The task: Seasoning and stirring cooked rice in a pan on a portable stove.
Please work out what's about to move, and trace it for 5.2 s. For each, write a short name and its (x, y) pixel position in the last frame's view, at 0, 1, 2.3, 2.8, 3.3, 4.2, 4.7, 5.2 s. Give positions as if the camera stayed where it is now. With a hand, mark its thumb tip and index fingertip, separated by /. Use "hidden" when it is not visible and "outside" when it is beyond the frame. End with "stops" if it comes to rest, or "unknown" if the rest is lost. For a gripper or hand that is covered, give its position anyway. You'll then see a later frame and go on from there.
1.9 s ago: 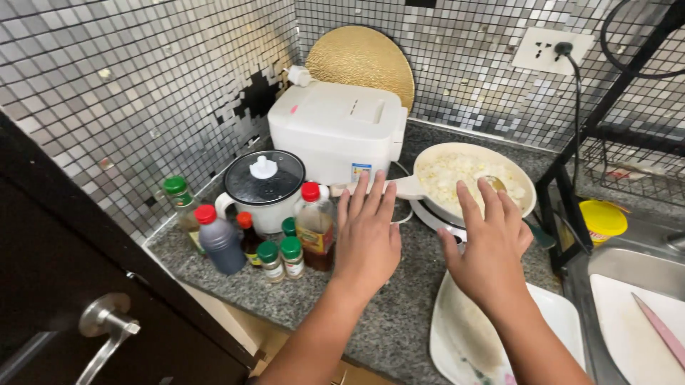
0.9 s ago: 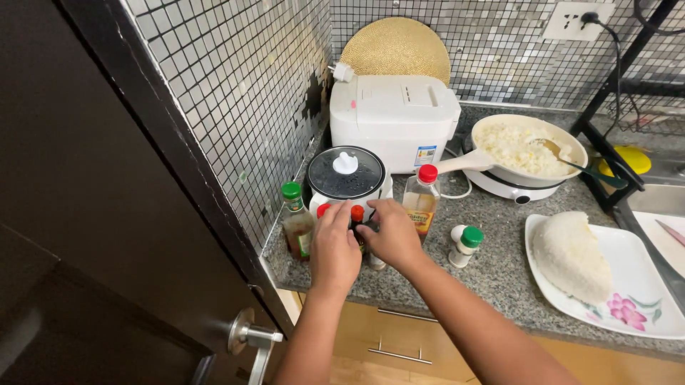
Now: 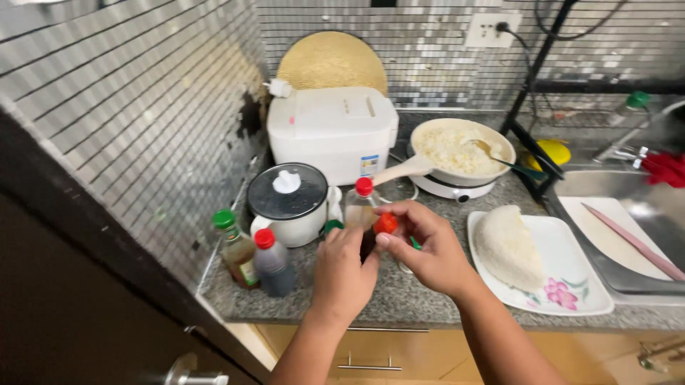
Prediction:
small dark sauce bottle with orange-red flip cap and yellow label: (374, 244) (505, 218) (451, 191) (454, 199) (492, 183) (530, 123) (511, 115) (516, 94)
left hand: (383, 243)/(368, 238) (535, 204)/(531, 193) (483, 186)/(478, 163) (487, 192)/(482, 168) (503, 156)/(500, 152) (439, 174)/(423, 150) (429, 173)/(417, 155) (429, 174)/(415, 154)
right hand: (381, 240)/(379, 215) (521, 193)/(512, 180) (489, 176)/(486, 167) (500, 174)/(490, 177) (500, 206)/(480, 182) (550, 113)/(541, 122) (508, 106)/(518, 104) (504, 89)/(523, 86)

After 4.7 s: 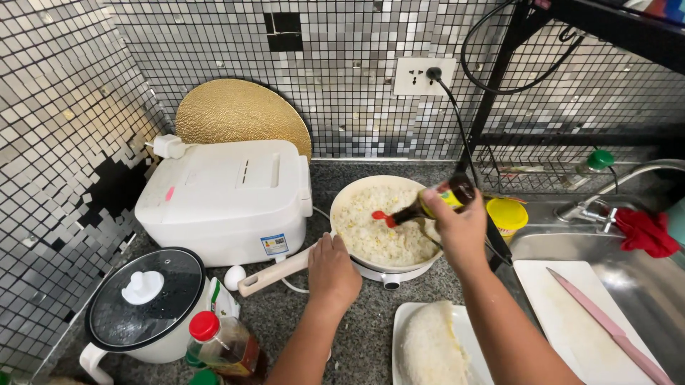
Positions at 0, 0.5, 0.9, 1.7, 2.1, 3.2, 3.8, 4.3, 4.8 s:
small dark sauce bottle with orange-red flip cap and yellow label: (436, 203) (445, 173) (456, 179) (433, 175) (468, 190) (421, 161) (491, 195) (482, 200) (511, 227)
left hand: (347, 261)/(335, 235) (347, 264)/(332, 234) (354, 264)/(342, 233) (346, 262)/(335, 231) (355, 257)/(345, 229) (345, 252)/(332, 220) (363, 267)/(352, 231) (358, 271)/(345, 238) (391, 287)/(375, 248)
right hand: (430, 193)/(445, 188) (430, 167)/(454, 162) (440, 173)/(465, 170) (419, 167)/(441, 165) (447, 182)/(477, 180) (403, 157)/(427, 153) (469, 188)/(499, 185) (463, 192)/(490, 189) (516, 212)/(527, 215)

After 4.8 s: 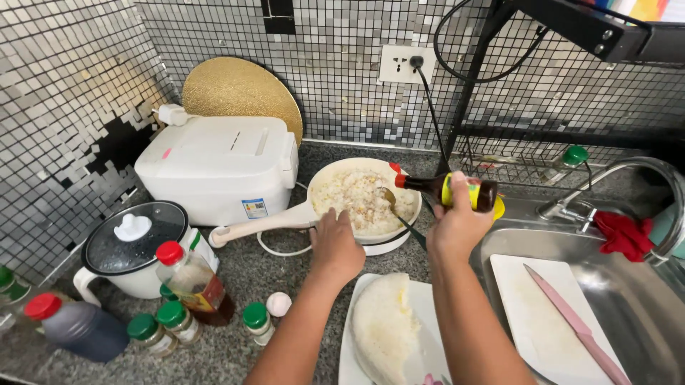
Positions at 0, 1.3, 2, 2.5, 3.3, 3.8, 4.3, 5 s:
small dark sauce bottle with orange-red flip cap and yellow label: (454, 190) (253, 334) (127, 359) (114, 337) (131, 295) (144, 297) stops
gold spoon with dark green handle: (404, 222) hidden hidden hidden hidden hidden hidden (399, 199)
left hand: (352, 244)/(342, 210) (239, 333)/(230, 291) (135, 341)/(135, 316) (115, 340)/(102, 296) (85, 313)/(69, 273) (84, 312)/(75, 276) (83, 308)/(74, 277) (307, 240)/(289, 209)
right hand: (457, 175)/(470, 181) (223, 360)/(245, 318) (96, 365)/(77, 331) (85, 359)/(60, 332) (109, 291)/(121, 249) (127, 293)/(141, 255) (219, 279)/(213, 253) (410, 212)/(413, 202)

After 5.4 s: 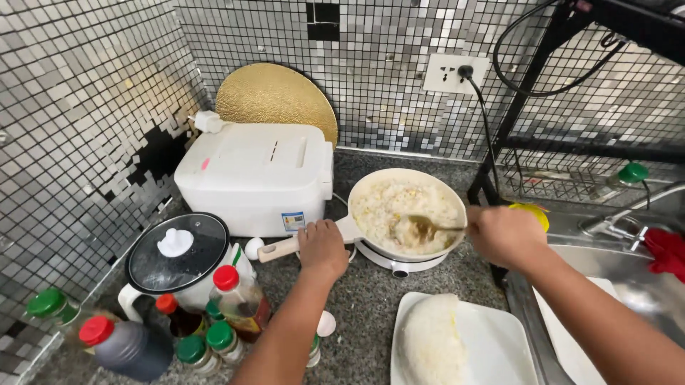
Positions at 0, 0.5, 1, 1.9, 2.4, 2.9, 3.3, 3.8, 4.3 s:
gold spoon with dark green handle: (449, 228) (432, 205) (429, 225) (431, 208) (435, 221) (442, 200) (426, 242) (447, 208) (421, 212)
left hand: (345, 251)/(327, 222) (330, 241)/(331, 227) (330, 248)/(331, 231) (336, 253)/(333, 234) (337, 252)/(334, 228) (343, 254)/(335, 230) (341, 255)/(335, 232) (349, 252)/(337, 231) (341, 252)/(334, 229)
right hand: (476, 223)/(471, 223) (450, 220)/(448, 210) (447, 236)/(446, 228) (445, 220)/(452, 217) (447, 225)/(451, 224) (458, 219)/(458, 211) (442, 247)/(450, 250) (461, 215)/(463, 209) (443, 218)/(445, 218)

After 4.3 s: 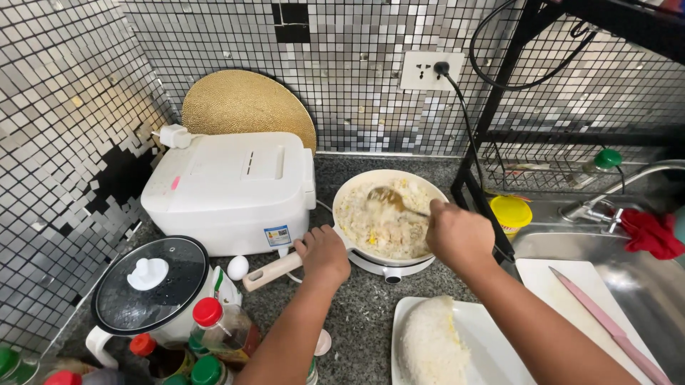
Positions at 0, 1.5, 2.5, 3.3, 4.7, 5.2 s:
gold spoon with dark green handle: (414, 212) (430, 248) (419, 226) (430, 181) (426, 216) (428, 199)
right hand: (437, 216)/(439, 216) (451, 249)/(459, 246) (434, 245)/(433, 228) (445, 194)/(444, 191) (443, 222)/(440, 217) (448, 219)/(442, 208)

